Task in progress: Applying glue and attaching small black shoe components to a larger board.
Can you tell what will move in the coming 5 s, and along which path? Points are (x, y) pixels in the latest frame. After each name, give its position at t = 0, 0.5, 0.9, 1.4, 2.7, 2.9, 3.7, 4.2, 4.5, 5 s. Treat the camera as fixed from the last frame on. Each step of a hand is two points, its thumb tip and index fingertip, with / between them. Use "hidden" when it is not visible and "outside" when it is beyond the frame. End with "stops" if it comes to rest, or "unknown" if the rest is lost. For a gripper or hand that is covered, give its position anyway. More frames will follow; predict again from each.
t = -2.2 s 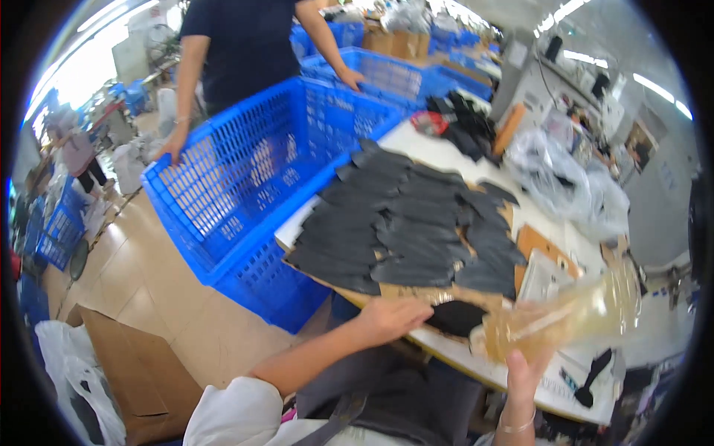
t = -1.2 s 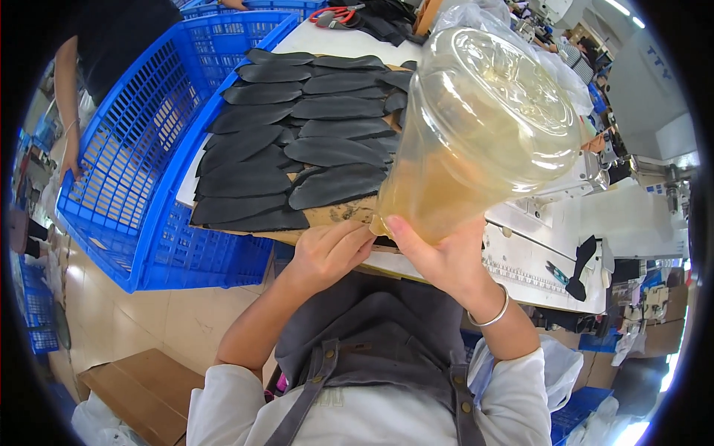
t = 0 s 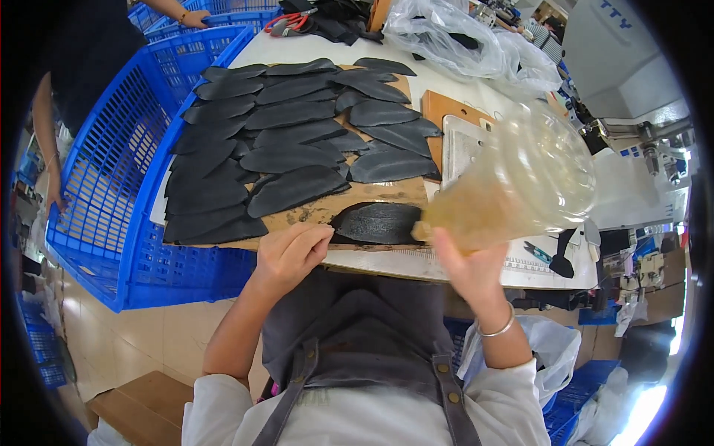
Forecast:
clear plastic glue bottle: (508, 187) (537, 234) (523, 231) (519, 234) (505, 233) (505, 232) (506, 230) (504, 233) (526, 228) (527, 243)
black curved shoe piece: (377, 222) (377, 222) (377, 222) (403, 223) (319, 94) (309, 80) (322, 71) (295, 75) stops
left hand: (321, 236)/(325, 228) (384, 255)/(398, 205) (418, 250)/(427, 210) (421, 231)/(413, 215) (278, 33)/(273, 37) (307, 71)/(304, 73) (322, 71)/(308, 68) (346, 242)/(336, 241) (386, 272)/(398, 263) (451, 239)/(454, 226)
right hand: (435, 234)/(447, 211) (534, 241)/(526, 215) (529, 240)/(510, 211) (531, 251)/(510, 211) (522, 260)/(492, 209) (525, 257)/(496, 209) (521, 252)/(495, 208) (517, 256)/(499, 214) (519, 242)/(514, 206) (511, 248)/(516, 217)

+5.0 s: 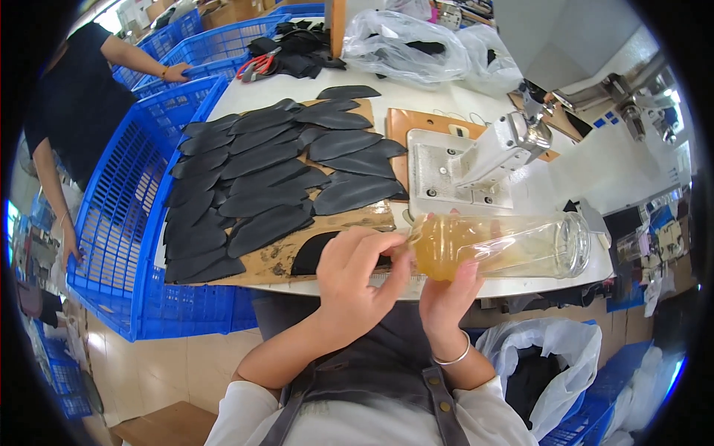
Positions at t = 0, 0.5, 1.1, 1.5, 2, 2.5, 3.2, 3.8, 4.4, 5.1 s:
clear plastic glue bottle: (499, 246) (496, 224) (482, 212) (484, 217) (485, 219) (486, 222) (458, 212) (450, 208) (474, 216) (440, 190)
left hand: (402, 256)/(398, 244) (387, 231)/(385, 228) (385, 226)/(385, 221) (397, 238)/(391, 232) (403, 252)/(403, 219) (404, 255)/(401, 222) (286, 271)/(274, 278) (295, 282)/(284, 289) (310, 268)/(309, 250) (295, 269)/(297, 260)
right hand: (473, 257)/(488, 220) (468, 239)/(462, 212) (467, 221)/(465, 196) (471, 225)/(469, 198) (472, 231)/(459, 201) (473, 235)/(461, 203) (486, 214)/(445, 190) (483, 200)/(451, 185) (499, 215)/(476, 195) (401, 231)/(420, 173)

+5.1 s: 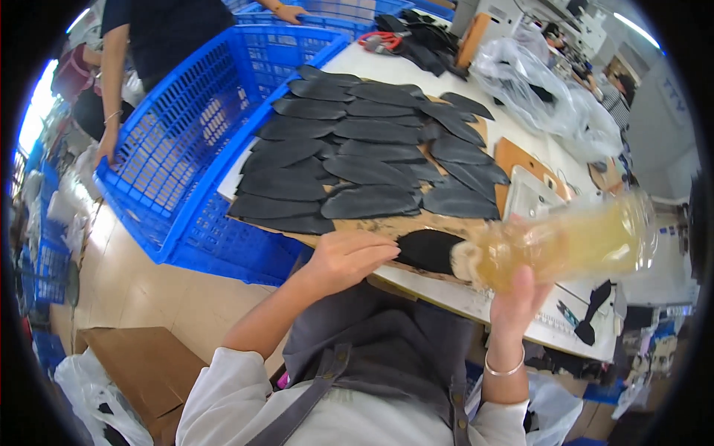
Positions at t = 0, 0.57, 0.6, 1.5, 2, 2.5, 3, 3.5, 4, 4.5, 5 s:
clear plastic glue bottle: (554, 245) (490, 178) (490, 177) (534, 112) (484, 186) (561, 230) (498, 207) (607, 320) (634, 321) (575, 302) (555, 294)
left hand: (384, 259)/(394, 252) (387, 265)/(393, 257) (388, 264)/(392, 257) (387, 262)/(396, 257) (386, 264)/(395, 256) (384, 262)/(397, 255) (385, 258)/(395, 253) (428, 271)/(427, 245) (462, 294)/(483, 249) (471, 281)/(485, 251) (471, 287)/(490, 251)
right hand: (520, 268)/(537, 222) (405, 254)/(440, 204) (405, 254)/(441, 203) (510, 127)/(525, 112) (413, 254)/(450, 203) (499, 262)/(537, 237) (429, 264)/(447, 241) (604, 319)/(606, 303) (641, 329)/(638, 305) (578, 329)/(566, 280) (552, 326)/(545, 269)

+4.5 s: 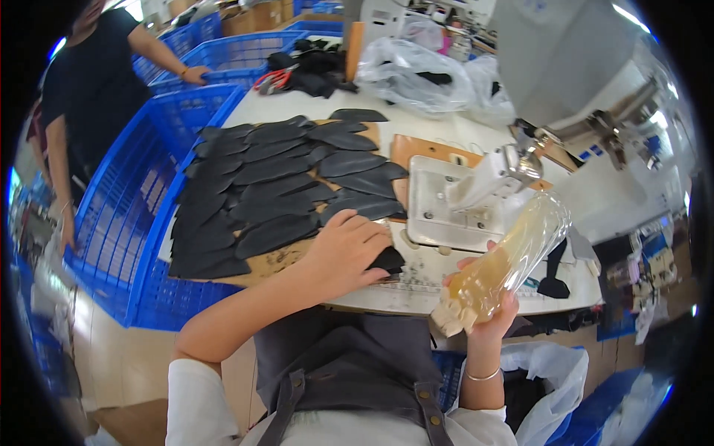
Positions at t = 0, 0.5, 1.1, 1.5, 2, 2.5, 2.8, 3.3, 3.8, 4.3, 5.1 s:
clear plastic glue bottle: (504, 262) (476, 262) (473, 264) (469, 256) (475, 259) (467, 253) (460, 249) (458, 248) (463, 250) (368, 183) (441, 195)
black curved shoe piece: (386, 260) (386, 260) (386, 260) (394, 260) (397, 264) (380, 260) (312, 225) (284, 181) (277, 196) stops
left hand: (384, 277)/(387, 245) (390, 282)/(395, 243) (393, 281)/(392, 251) (394, 270)/(405, 254) (396, 265)/(411, 247) (379, 264)/(374, 251) (300, 215)/(291, 214) (287, 182)/(278, 177) (288, 208)/(274, 199) (297, 282)/(300, 268) (296, 282)/(301, 273)
right hand: (514, 289)/(489, 244) (480, 295)/(461, 241) (480, 295)/(463, 244) (478, 290)/(460, 238) (476, 295)/(459, 240) (474, 289)/(444, 231) (465, 286)/(438, 228) (466, 283)/(438, 226) (456, 295)/(447, 228) (317, 262)/(342, 198) (400, 252)/(432, 204)

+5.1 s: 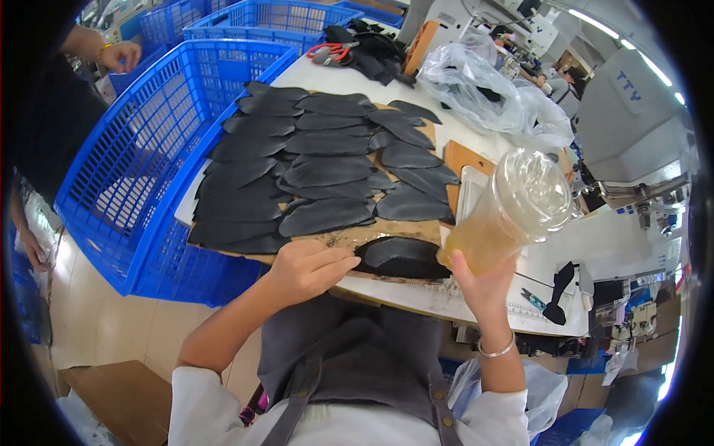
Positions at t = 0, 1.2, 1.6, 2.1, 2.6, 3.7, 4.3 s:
clear plastic glue bottle: (508, 212) (543, 283) stops
black curved shoe piece: (402, 258) (402, 258) (402, 258) (402, 258) (402, 258) (402, 258) (442, 261)
left hand: (344, 267)/(354, 258) (439, 324)/(452, 314) (514, 319)/(539, 330) (518, 295)/(530, 328) (507, 323)/(540, 363) (430, 283)/(446, 246) (444, 275)/(447, 250)
right hand: (457, 255)/(497, 218) (513, 283)/(544, 261) (513, 285)/(541, 260) (517, 286)/(543, 260) (523, 281)/(545, 260) stops

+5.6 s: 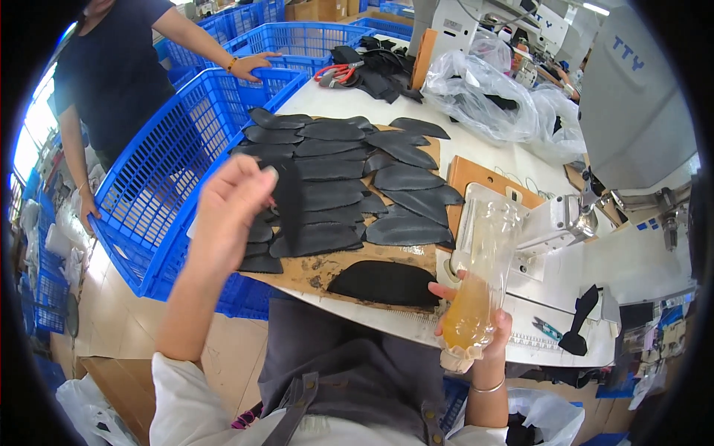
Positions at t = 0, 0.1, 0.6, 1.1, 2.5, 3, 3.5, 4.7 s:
clear plastic glue bottle: (482, 284) (489, 289) (492, 290) (490, 288) (467, 233) (406, 207) (512, 243) (535, 305)
black curved shoe piece: (286, 203) (272, 138) (364, 98) (415, 138) stops
left hand: (279, 173)/(271, 179) (270, 126)/(264, 136) (386, 63)/(378, 68) (436, 141)/(431, 135) (330, 292)/(338, 284) (333, 292)/(333, 284) (333, 292)/(336, 285) (412, 313)/(430, 267)
right hand: (508, 311)/(463, 270) (508, 317)/(465, 272) (515, 321)/(468, 277) (515, 316)/(468, 276) (395, 281)/(456, 215) (331, 277)/(354, 239) (452, 283)/(509, 251) (529, 317)/(531, 284)

